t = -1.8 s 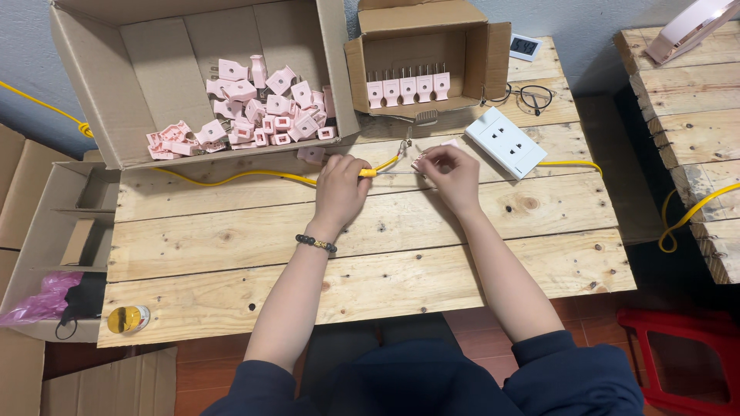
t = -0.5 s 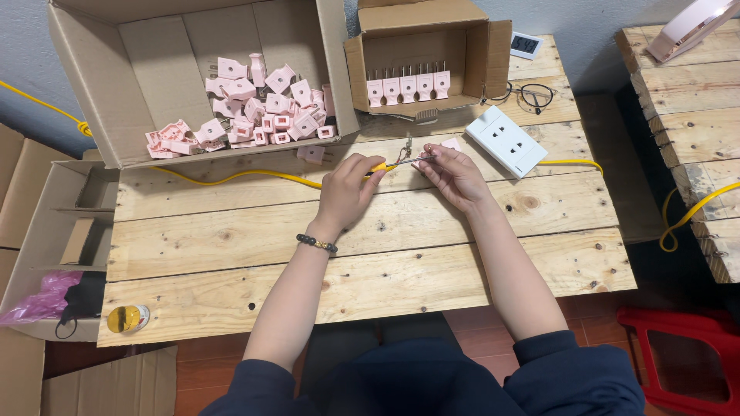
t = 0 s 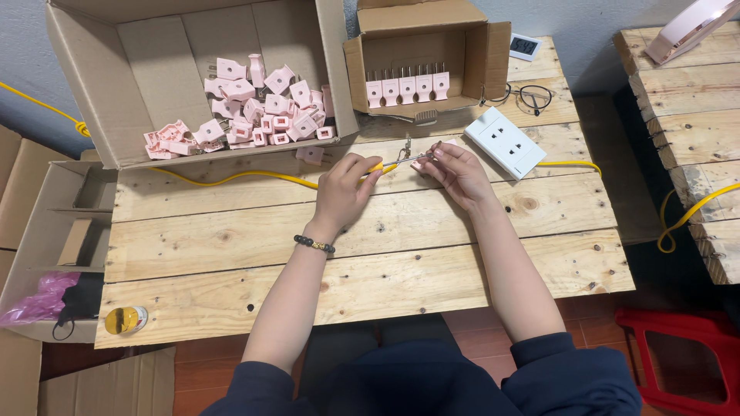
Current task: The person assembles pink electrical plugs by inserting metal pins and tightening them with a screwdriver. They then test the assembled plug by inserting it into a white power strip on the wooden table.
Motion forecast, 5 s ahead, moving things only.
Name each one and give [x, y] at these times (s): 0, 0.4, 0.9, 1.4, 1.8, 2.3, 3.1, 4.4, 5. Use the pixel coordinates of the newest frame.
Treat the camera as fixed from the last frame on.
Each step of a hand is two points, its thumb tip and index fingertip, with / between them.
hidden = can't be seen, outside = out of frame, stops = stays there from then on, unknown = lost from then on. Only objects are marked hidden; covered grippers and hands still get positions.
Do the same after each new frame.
left hand: [378, 172]/[380, 161] [376, 172]/[379, 162] [375, 172]/[382, 165] [373, 165]/[380, 165] [372, 164]/[377, 165] [377, 171]/[381, 155] [378, 163]/[379, 152] [387, 176]/[396, 161] [385, 184]/[406, 179]
right hand: [435, 153]/[431, 148] [432, 149]/[431, 144] [429, 153]/[431, 147] [429, 149]/[431, 144] [425, 151]/[428, 144] [425, 149]/[427, 142] [427, 147]/[430, 141] [437, 140]/[440, 135] [427, 149]/[427, 145]

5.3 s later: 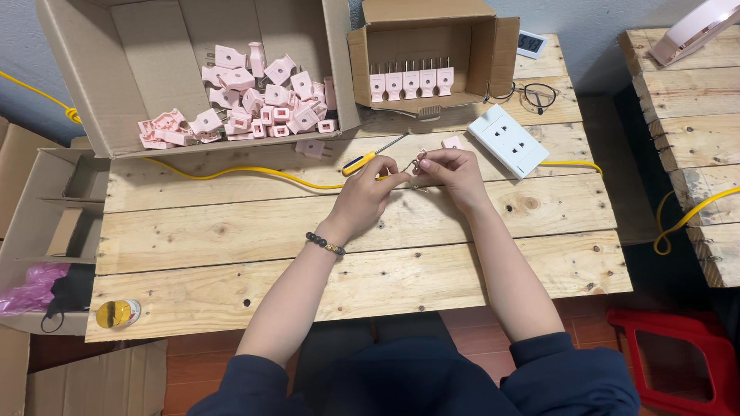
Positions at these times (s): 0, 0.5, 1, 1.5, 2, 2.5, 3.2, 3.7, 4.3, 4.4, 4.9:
left hand: [388, 183]/[408, 179] [391, 185]/[410, 183] [392, 185]/[410, 185] [393, 182]/[410, 182] [394, 171]/[401, 164] [356, 149]/[368, 142] [366, 160]/[365, 159] [367, 162]/[366, 159] [365, 162]/[367, 163] [366, 165]/[371, 161] [364, 162]/[366, 149]

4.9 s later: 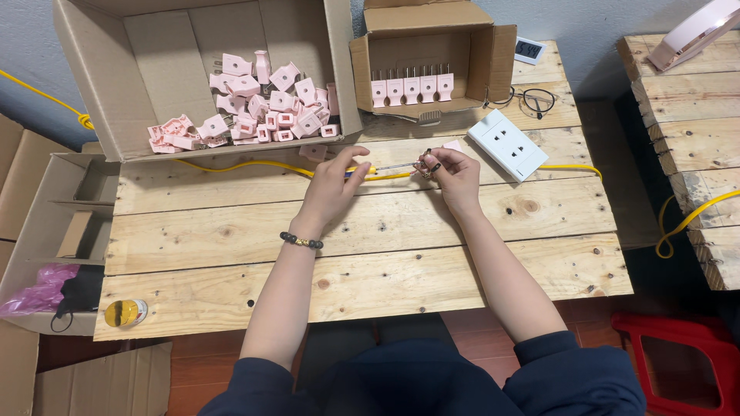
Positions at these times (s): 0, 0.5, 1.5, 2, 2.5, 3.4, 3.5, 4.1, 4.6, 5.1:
yellow electrical cable: [281, 165] [283, 165] [278, 170] [275, 175] [276, 175] [277, 174] [276, 174] [277, 178] stops
pink plug housing half: [452, 146] [452, 146] [452, 146] [452, 146] [449, 150] [449, 148] [453, 148] [430, 156] [417, 158] [418, 162]
left hand: [364, 166]/[367, 153] [374, 173]/[379, 166] [368, 160]/[364, 147] [372, 167]/[373, 163] [391, 178]/[395, 169] [389, 180]/[394, 172] [389, 180]/[394, 172] [390, 185]/[410, 163] [387, 188]/[405, 169] [393, 190]/[411, 169]
right hand: [423, 153]/[425, 149] [423, 153]/[424, 150] [423, 152]/[423, 149] [415, 163]/[415, 158] [447, 147]/[446, 138] [456, 144]/[450, 140] [457, 140]/[453, 140] [425, 159]/[424, 141] [412, 165]/[413, 146] [418, 158]/[412, 153]

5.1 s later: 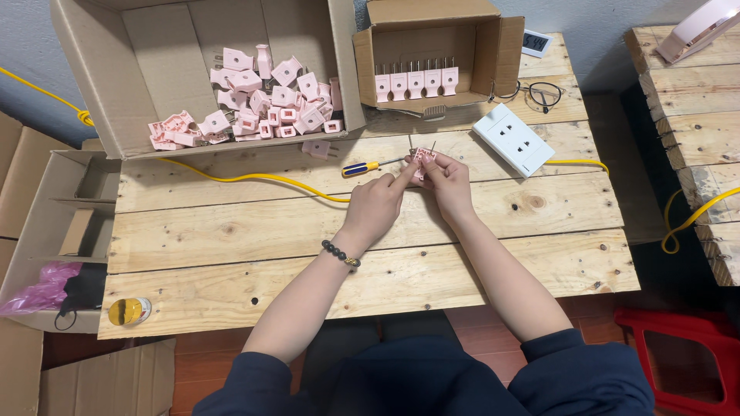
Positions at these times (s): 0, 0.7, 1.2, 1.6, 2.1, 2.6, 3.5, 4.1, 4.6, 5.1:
yellow electrical cable: [281, 179] [284, 177] [280, 198] [280, 201] [277, 203] [274, 200] [279, 197] [289, 199] [283, 204] [279, 203]
pink plug housing half: [433, 161] [433, 161] [433, 161] [433, 161] [433, 161] [433, 161] [433, 161] [433, 161] [437, 151] [441, 138]
pink plug housing half: [422, 159] [427, 165] [406, 190] [402, 204] [402, 200] [407, 187] [410, 178] [410, 185] [406, 189] [403, 193]
small metal plug pin: [432, 148] [439, 146] [407, 165] [399, 182] [403, 181] hidden hidden hidden hidden hidden
left hand: [397, 187]/[415, 166] [421, 192]/[423, 182] [400, 176]/[407, 167] [395, 182]/[402, 181] [397, 183]/[403, 179] [406, 184]/[414, 164] [410, 192]/[416, 146] [403, 171]/[404, 142] [452, 158]/[456, 158] [448, 143]/[453, 129]
right hand: [422, 155]/[416, 149] [433, 149]/[420, 149] [405, 174]/[393, 172] [400, 190]/[387, 194] [398, 198]/[389, 194] [402, 176]/[394, 171] [408, 166]/[400, 158] [401, 171]/[394, 164] [391, 193]/[383, 186] [391, 177]/[408, 141]

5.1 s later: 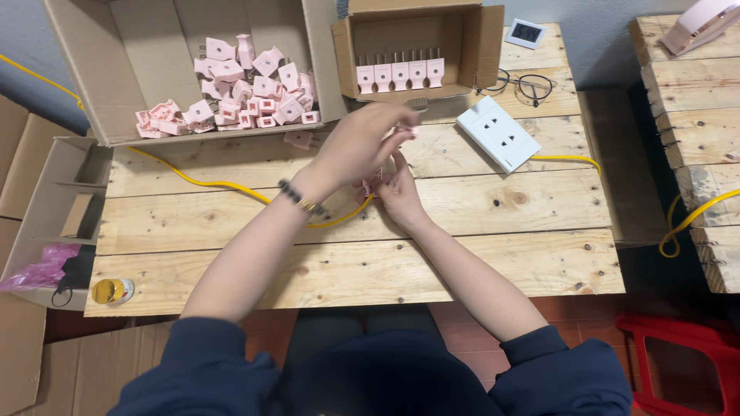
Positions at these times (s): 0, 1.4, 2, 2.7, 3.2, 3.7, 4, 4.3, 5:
pink plug housing half: [409, 131] [370, 176] hidden hidden [378, 160] [374, 165] [372, 163] [365, 161] [374, 168]
pink plug housing half: [372, 185] [370, 183] hidden hidden [377, 164] [373, 169] [370, 167] [364, 166] [373, 173]
small metal plug pin: hidden hidden hidden hidden [382, 144] [378, 147] [375, 149] [366, 143] [378, 149]
left hand: [411, 135]/[416, 121] [368, 192]/[370, 164] [406, 170]/[408, 169] [421, 155]/[423, 157] [369, 165]/[370, 162] [373, 168]/[361, 141] [372, 166]/[372, 148] [366, 155]/[366, 140] [376, 166]/[379, 151]
right hand: [360, 169]/[382, 134] [366, 186]/[360, 159] [359, 196]/[359, 177] [354, 193]/[359, 165] [365, 170]/[369, 162] [362, 176]/[366, 162] [371, 179]/[371, 158] [445, 149]/[447, 142] [378, 164]/[377, 164]

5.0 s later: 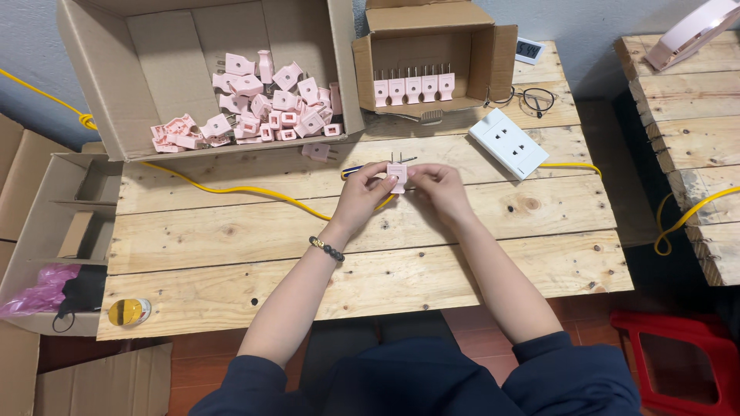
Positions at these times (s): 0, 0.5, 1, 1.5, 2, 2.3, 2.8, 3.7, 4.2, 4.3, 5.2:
yellow and blue screwdriver: [357, 170] [357, 170] [381, 167] [364, 157] [358, 201] [360, 203] [373, 198] [383, 184] [379, 190] [379, 190] [373, 191]
left hand: [402, 173]/[403, 159] [400, 170]/[403, 157] [381, 167]/[383, 156] [354, 156]/[364, 147] [357, 209]/[357, 197] [361, 208]/[360, 199] [381, 203]/[367, 197] [382, 191]/[386, 192] [381, 195]/[375, 187] [378, 198]/[375, 190] [381, 191]/[357, 201]
right hand: [401, 172]/[400, 172] [398, 177]/[394, 171] [397, 169]/[395, 161] [393, 175]/[396, 166] [393, 176]/[395, 169] [390, 179]/[394, 172] [389, 181]/[395, 173] [394, 176]/[401, 174] [392, 174]/[395, 172] [392, 175]/[396, 172] [390, 181]/[397, 175]

